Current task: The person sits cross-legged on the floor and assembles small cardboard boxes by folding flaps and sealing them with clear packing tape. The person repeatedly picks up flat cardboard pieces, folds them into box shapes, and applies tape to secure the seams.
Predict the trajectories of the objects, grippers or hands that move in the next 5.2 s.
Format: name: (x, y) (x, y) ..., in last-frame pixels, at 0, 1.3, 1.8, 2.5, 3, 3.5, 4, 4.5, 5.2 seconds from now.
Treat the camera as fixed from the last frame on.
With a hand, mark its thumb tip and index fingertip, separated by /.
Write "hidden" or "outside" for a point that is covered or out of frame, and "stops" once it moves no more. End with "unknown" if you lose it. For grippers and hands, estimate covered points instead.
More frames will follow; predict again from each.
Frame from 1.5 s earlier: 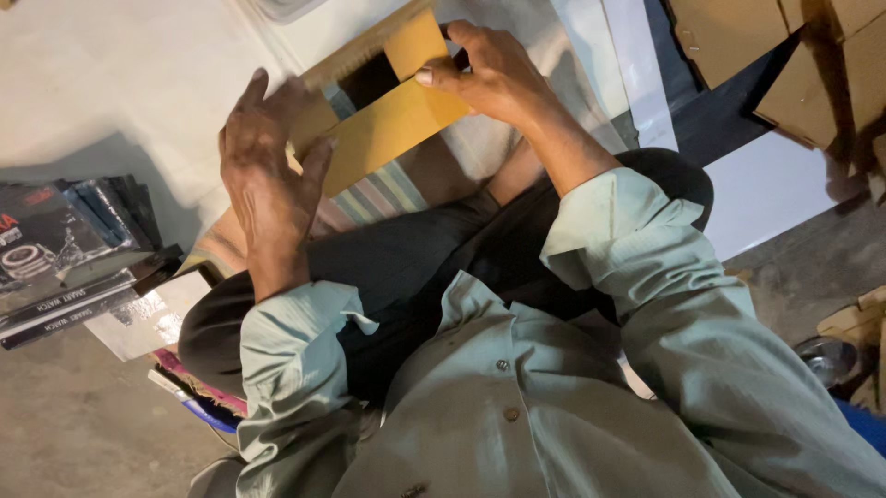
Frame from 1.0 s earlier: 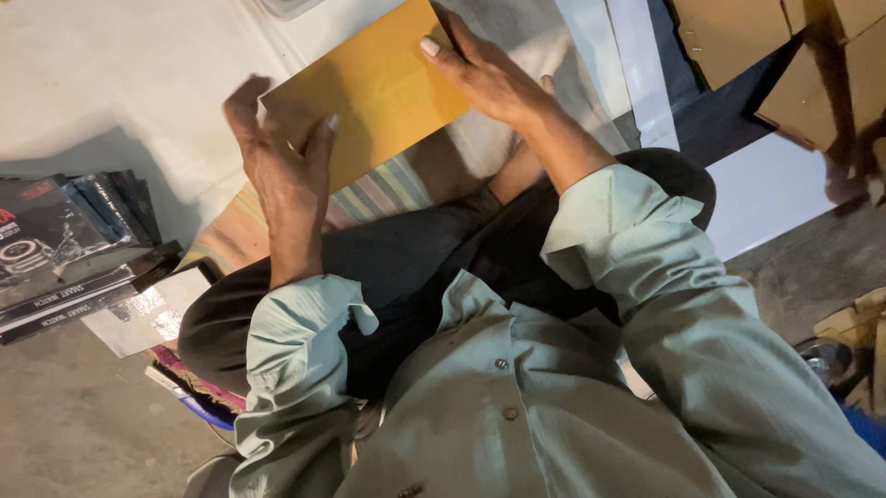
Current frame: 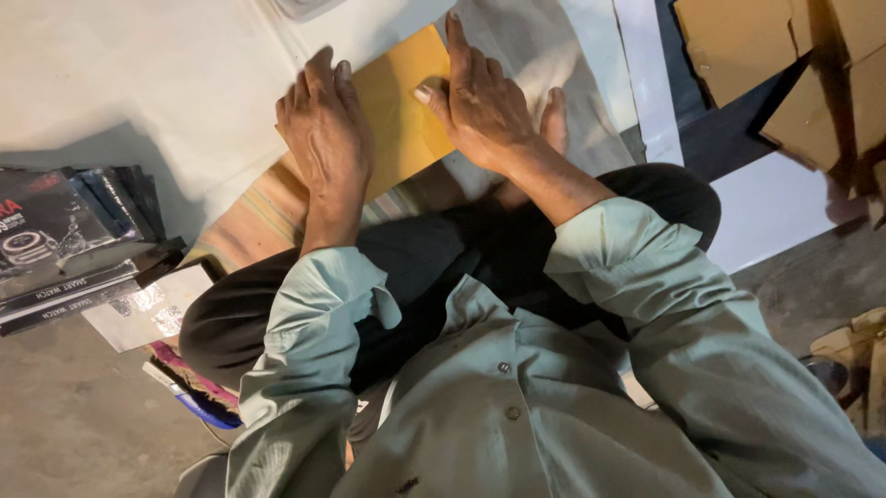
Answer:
small brown cardboard box: (388, 111) (359, 137) (352, 142) (369, 140) (371, 142) (370, 126) (374, 139) (377, 149) (377, 149)
strip of clear tape: hidden hidden outside (331, 43) (325, 43) (336, 4) (324, 13) (304, 5) (319, 29)
left hand: (343, 70)/(328, 57) (369, 70)/(318, 44) (406, 83)/(322, 34) (406, 91)/(337, 49) (415, 98)/(351, 31) (416, 70)/outside (417, 88)/(377, 106) (300, 21)/outside (320, 29)/outside
right hand: (424, 94)/(461, 19) outside outside (322, 14)/(335, 35) (329, 30)/(340, 47) outside/(346, 7) outside/(330, 9) outside/(309, 10) (314, 12)/(322, 32)

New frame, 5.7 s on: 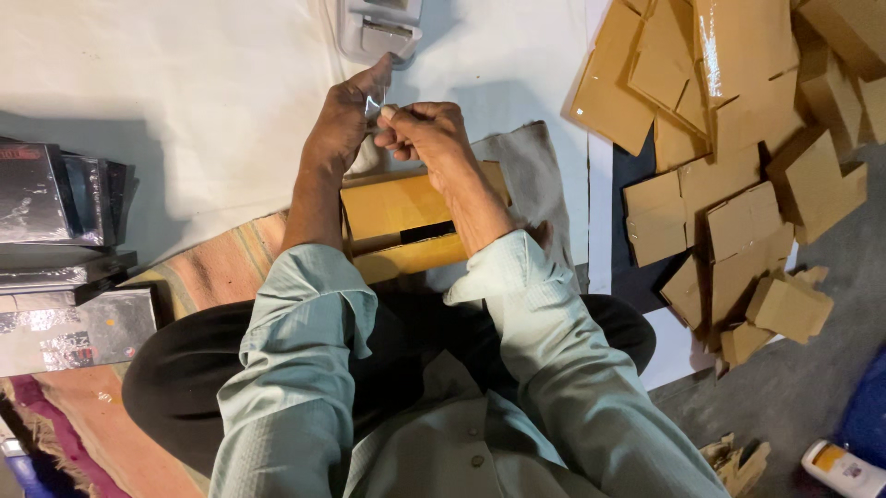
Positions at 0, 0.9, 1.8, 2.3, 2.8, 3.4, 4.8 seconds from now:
small brown cardboard box: (415, 221) (415, 221) (415, 221) (415, 221) (399, 217) stops
strip of clear tape: (374, 107) (411, 98) (416, 190) (449, 355) (448, 281) (458, 272) hidden
left hand: (377, 94)/(385, 57) (408, 63)/(404, 77) (376, 135)/(378, 115) (352, 237)/(353, 186) (386, 222)/(373, 193) (396, 229)/(383, 200) (385, 219)/(342, 205)
right hand: (388, 105)/(385, 119) (394, 118)/(390, 125) (388, 143)/(382, 138) (424, 217)/(418, 181) (443, 221)/(456, 195) (447, 215)/(472, 201) (440, 197)/(456, 209)

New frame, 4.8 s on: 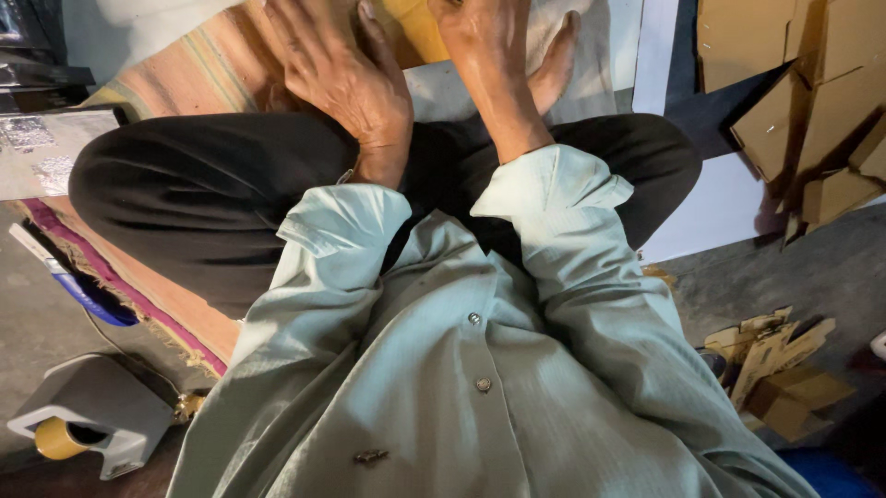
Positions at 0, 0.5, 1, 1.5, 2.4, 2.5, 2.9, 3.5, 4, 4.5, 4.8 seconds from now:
small brown cardboard box: (395, 25) (409, 20) (408, 11) (393, 7) (398, 0) (390, 7) (412, 2) outside outside outside outside
left hand: (360, 10)/outside (364, 1)/outside outside (340, 6)/outside (310, 4)/outside (314, 5)/outside (316, 8)/outside outside outside outside outside
right hand: outside/(458, 8) outside (418, 60)/outside (387, 75)/outside (392, 80)/outside (410, 88)/outside (361, 59)/outside (361, 41)/outside (456, 73)/outside (457, 58)/(488, 6) (495, 21)/outside

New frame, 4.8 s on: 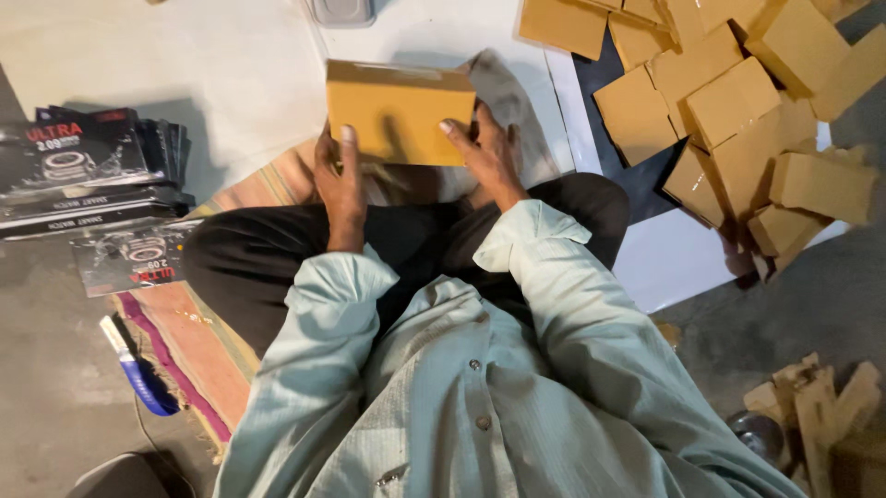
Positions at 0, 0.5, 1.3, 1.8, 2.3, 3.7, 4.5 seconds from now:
small brown cardboard box: (400, 113) (423, 41) (423, 41) (411, 28) outside outside outside
gray tape dispenser: (342, 11) (342, 11) (342, 11) (342, 11) (342, 11) (342, 11) outside
left hand: (340, 133)/(330, 121) (359, 142)/(338, 127) (475, 220)/(445, 200) (463, 214)/(439, 211) (459, 209)/(442, 204) (441, 196)/(430, 197) (379, 0)/outside
right hand: (449, 127)/(465, 105) (508, 110)/(506, 108) (482, 71)/(497, 67) (478, 67)/(466, 72) (270, 35)/(267, 34) (447, 186)/(443, 179) (432, 229)/(438, 225)

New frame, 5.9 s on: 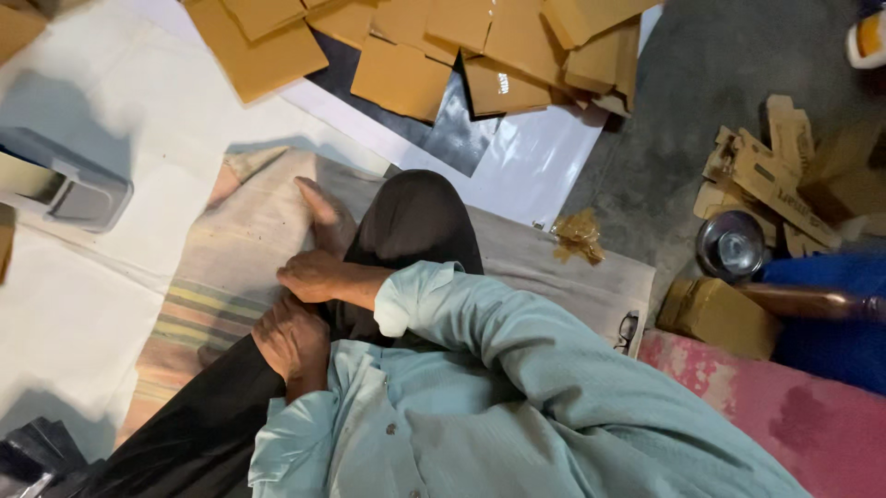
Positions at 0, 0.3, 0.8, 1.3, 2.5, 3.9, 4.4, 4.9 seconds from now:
small brown cardboard box: (406, 66) (406, 66) (406, 66) (388, 31) (209, 219) (228, 201) (197, 173) (174, 195)
left hand: (300, 299)/(295, 307) (303, 294)/(295, 302) (300, 296)/(294, 310) (303, 290)/(299, 304) (281, 262)/(280, 278) (254, 241)/(201, 262) (241, 233)/(191, 205) (239, 209)/(203, 209)
right hand: (291, 287)/(291, 281) (352, 158)/(336, 156) (444, 110)/(437, 120) (414, 62)/(411, 80) (305, 259)/(318, 248) (293, 163)/(291, 129) (291, 180)/(267, 137) (284, 251)/(257, 214)

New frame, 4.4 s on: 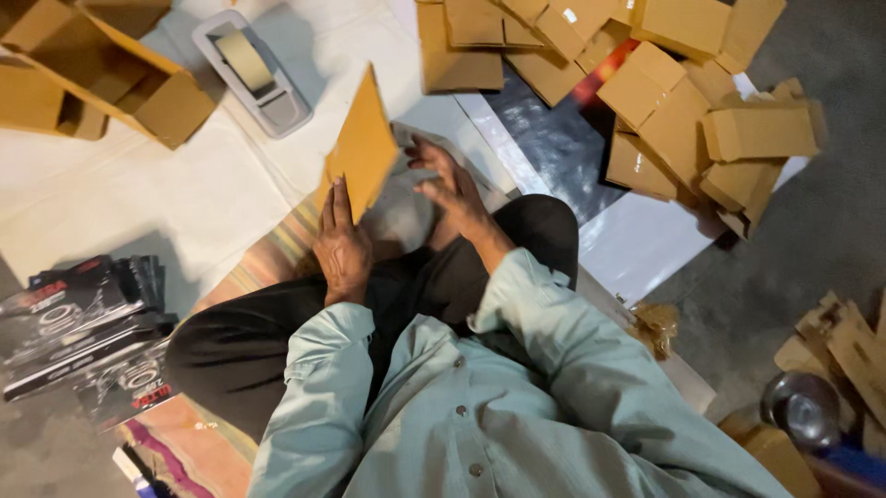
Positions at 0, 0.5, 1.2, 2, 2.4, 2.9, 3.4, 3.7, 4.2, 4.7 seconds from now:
small brown cardboard box: (360, 149) (332, 158) (358, 165) (340, 212) (359, 193) (346, 220) (335, 234) (342, 220) (361, 218) (364, 221)
left hand: (356, 211)/(334, 171) (365, 191)/(333, 178) (358, 209)/(310, 182) (323, 231)/(240, 200) (353, 214)/(280, 179) (299, 192)/(285, 186) (265, 209)/(266, 227) (270, 205)/(268, 215) (295, 209)/(282, 204) (334, 238)/(297, 204)
right hand: (426, 186)/(418, 144) (386, 242)/(374, 201) (410, 218)/(415, 213) (410, 199)/(415, 197) (408, 195)/(416, 195) (403, 201)/(401, 184) (396, 217)/(408, 191) (395, 202)/(405, 196) (409, 175)/(414, 174) (409, 202)/(408, 169)

